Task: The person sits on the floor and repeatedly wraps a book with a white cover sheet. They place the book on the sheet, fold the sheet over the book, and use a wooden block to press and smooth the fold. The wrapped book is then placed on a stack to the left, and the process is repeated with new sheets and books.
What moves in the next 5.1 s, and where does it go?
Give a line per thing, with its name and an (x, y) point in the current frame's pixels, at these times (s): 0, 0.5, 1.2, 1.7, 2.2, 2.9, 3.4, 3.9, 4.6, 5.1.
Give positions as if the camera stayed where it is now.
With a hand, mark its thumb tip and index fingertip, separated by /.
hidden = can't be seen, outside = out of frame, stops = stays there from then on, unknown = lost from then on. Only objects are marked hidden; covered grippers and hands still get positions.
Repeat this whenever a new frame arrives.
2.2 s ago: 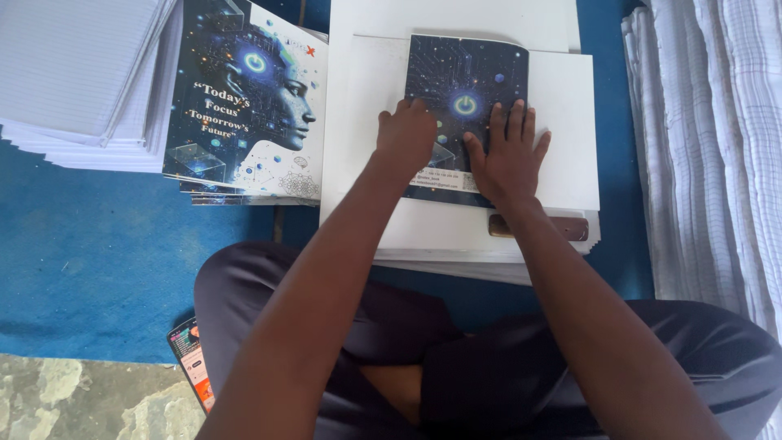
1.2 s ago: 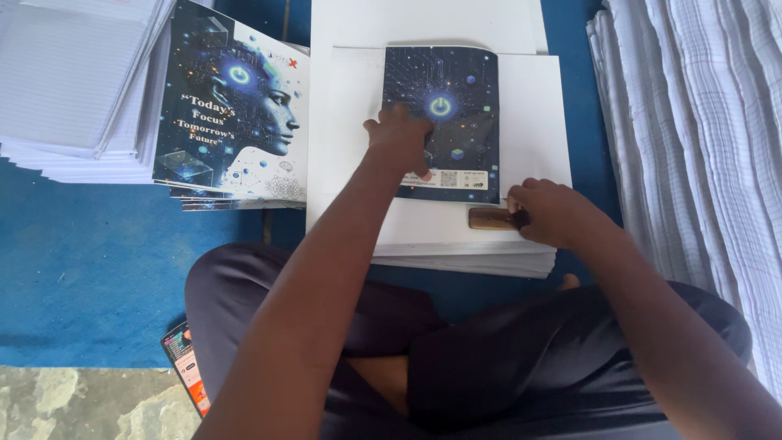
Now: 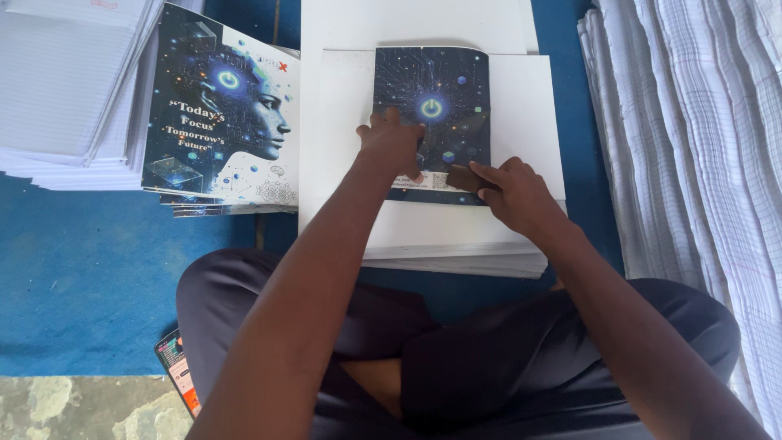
brown wooden comb: (484, 183) (487, 152) (491, 93) (496, 66) (489, 102) (485, 191) (499, 212) (491, 223) stops
left hand: (416, 186)/(420, 134) (418, 187)/(424, 133) (419, 187)/(424, 131) (421, 187)/(423, 131) (422, 186)/(424, 133) (420, 189)/(422, 137) (420, 189)/(422, 135) (419, 189)/(421, 134) (418, 186)/(414, 133) (443, 184)/(450, 148)
right hand: (481, 194)/(472, 165) (490, 162)/(483, 132) (491, 104)/(492, 75) (491, 79)/(498, 49) (492, 111)/(486, 83) (488, 197)/(472, 178) (480, 224)/(478, 215) (473, 235)/(479, 228) (487, 172)/(485, 171) (489, 159)/(479, 157)

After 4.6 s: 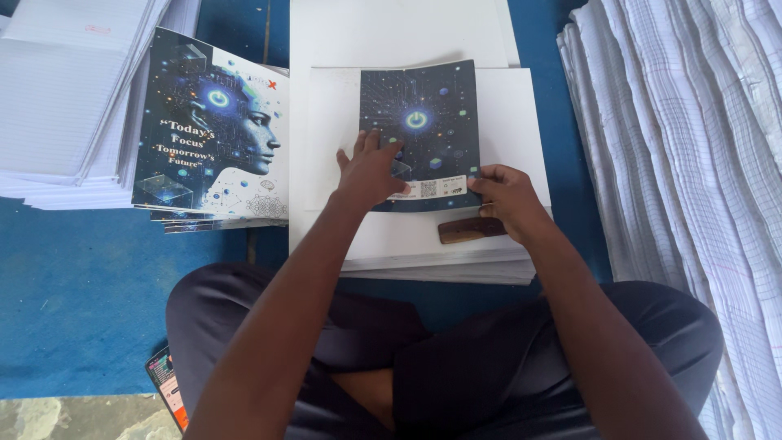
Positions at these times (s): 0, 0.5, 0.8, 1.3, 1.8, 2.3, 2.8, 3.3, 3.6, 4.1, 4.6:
printed book cover with white inside: (419, 137) (413, 122) (397, 114) (258, 98) (221, 118) (209, 125) stops
printed book cover with white inside: (492, 137) (492, 137) (492, 137) (492, 137) (492, 137) (492, 137) (492, 137) (424, 140) stops
left hand: (405, 195)/(400, 144) (427, 192)/(433, 158) (390, 179)/(399, 149) (240, 158)/(242, 150) (208, 179)/(197, 169) (199, 180)/(124, 196) (329, 187)/(310, 154) (356, 214)/(322, 163) (355, 214)/(320, 162) (355, 208)/(323, 166) (337, 182)/(309, 158)
right hand: (470, 181)/(468, 180) (471, 168)/(462, 166) (468, 172)/(460, 174) (462, 184)/(457, 185) (460, 186)/(456, 188) (461, 184)/(459, 187) (502, 173)/(510, 166) (527, 178)/(549, 176) (525, 181)/(550, 175) (532, 167)/(544, 173) (541, 166)/(553, 156)

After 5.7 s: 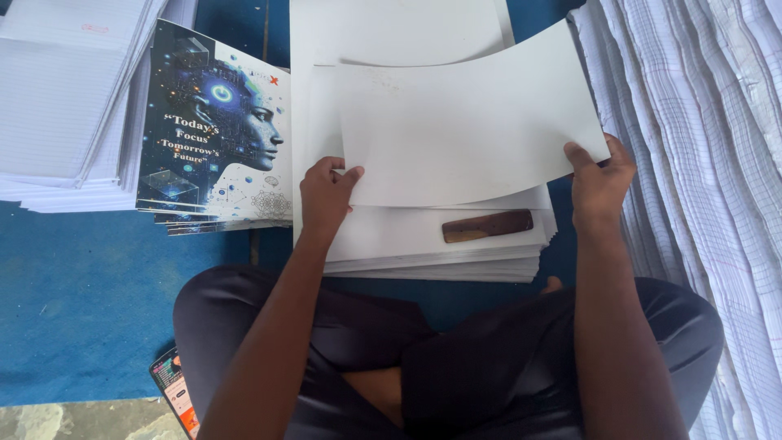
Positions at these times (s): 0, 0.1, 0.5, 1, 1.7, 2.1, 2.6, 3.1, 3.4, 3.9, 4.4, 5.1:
printed book cover with white inside: (468, 132) (471, 130) (461, 130) (459, 112) (425, 117) (418, 114) (424, 122) (421, 128) stops
left hand: (361, 170)/(348, 168) (358, 167)/(351, 169) (365, 174)/(348, 153) (373, 177)/(356, 151) (371, 155)/(374, 159) (380, 157)/(368, 160) (383, 161)/(364, 148) (379, 162)/(351, 149) (376, 162)/(351, 151) (374, 162)/(352, 151) (366, 162)/(354, 151) (380, 157)/(386, 148)
right hand: (570, 147)/(575, 137) (572, 142)/(578, 132) (536, 149)/(542, 137) (441, 193)/(450, 150) (392, 208)/(391, 170) (387, 190)/(393, 159) (439, 133)/(466, 98) (433, 136)/(461, 100) (428, 141)/(456, 103) (427, 143)/(454, 106) (425, 147)/(451, 111) (426, 146)/(450, 117)

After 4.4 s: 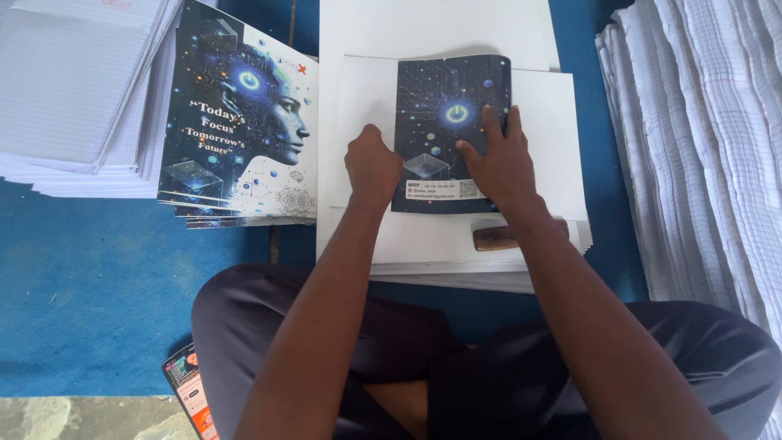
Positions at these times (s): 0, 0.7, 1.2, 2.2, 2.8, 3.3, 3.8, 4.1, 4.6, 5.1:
brown wooden comb: (519, 236) (519, 236) (519, 236) (509, 227) (513, 182) (506, 173) (505, 141) (506, 120) (508, 98) (513, 79)
left hand: (394, 159)/(382, 147) (409, 154)/(415, 145) (431, 180)/(420, 139) (426, 179)/(437, 135) (426, 179)/(438, 134) (422, 182)/(434, 142) (424, 179)/(436, 139) (425, 176)/(436, 142) (426, 170)/(437, 139) (431, 153)/(437, 135)
right hand: (459, 146)/(488, 109) (458, 145)/(484, 114) (459, 146)/(483, 117) (518, 242)/(511, 221) (512, 189)/(501, 160) (502, 185)/(501, 156) (502, 150)/(506, 123) (502, 131)/(506, 111) (503, 108)/(512, 91) (504, 87)/(515, 72)

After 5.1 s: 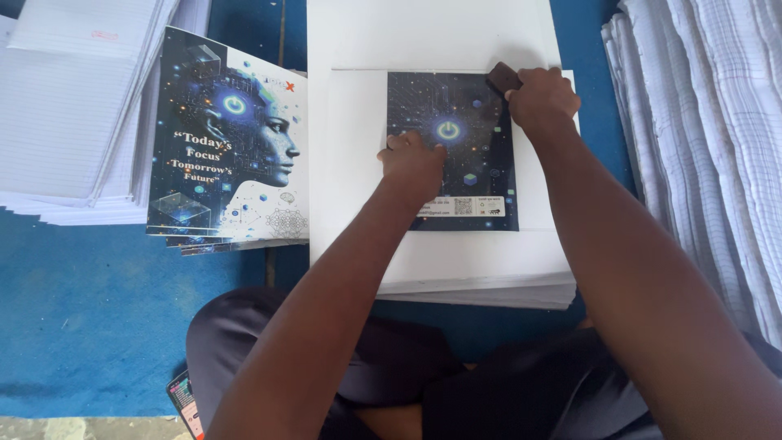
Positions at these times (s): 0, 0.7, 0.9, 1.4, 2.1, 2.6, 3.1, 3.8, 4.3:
brown wooden comb: (516, 89) (506, 107) (505, 138) (512, 214) (519, 250) (531, 262) stops
printed book cover with white inside: (450, 149) (447, 148) (448, 148) (449, 147) (448, 147) (447, 148) (446, 144) (387, 101) (261, 112)
left hand: (432, 168)/(438, 149) (427, 195)/(438, 148) (428, 195)/(439, 148) (430, 200)/(442, 151) (429, 202)/(440, 150) (424, 188)/(438, 145) (469, 240)/(490, 196) (369, 177)/(373, 143) (254, 178)/(239, 156)
right hand: (507, 97)/(518, 81) (502, 117)/(505, 97) (500, 145)/(501, 120) (509, 216)/(501, 193) (503, 260)/(507, 252) (507, 207)/(524, 193) (513, 189)/(506, 192) (501, 195)/(500, 203) (497, 201)/(495, 206)

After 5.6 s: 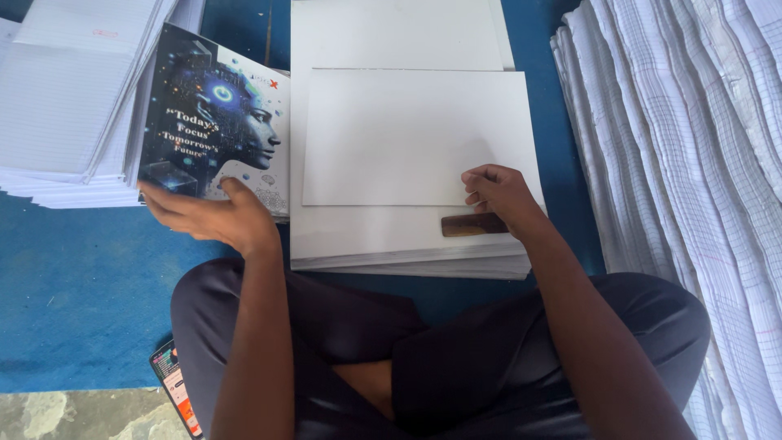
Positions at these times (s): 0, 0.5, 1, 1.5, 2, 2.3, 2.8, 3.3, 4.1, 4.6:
white cover sheet: (418, 137) (418, 137) (420, 134) (423, 133) (426, 133) (426, 131) (430, 131) (430, 129) (462, 129) (462, 129)
left hand: (228, 187)/(137, 188) (252, 164)/(201, 142) (333, 182)/(311, 153) (328, 175)/(309, 150) (334, 178)/(317, 153) (335, 177)/(319, 153) (325, 170)/(313, 150) (322, 162)/(308, 153) (356, 163)/(346, 145) (366, 166)/(347, 147)
right hand: (465, 176)/(464, 181) (480, 174)/(480, 175) (516, 176)/(546, 170) (524, 172)/(544, 171) (529, 173)/(544, 170) (529, 172)/(543, 170) (541, 164)/(553, 153) (541, 156)/(549, 149) (575, 139)/(570, 134) (536, 139)/(546, 136)

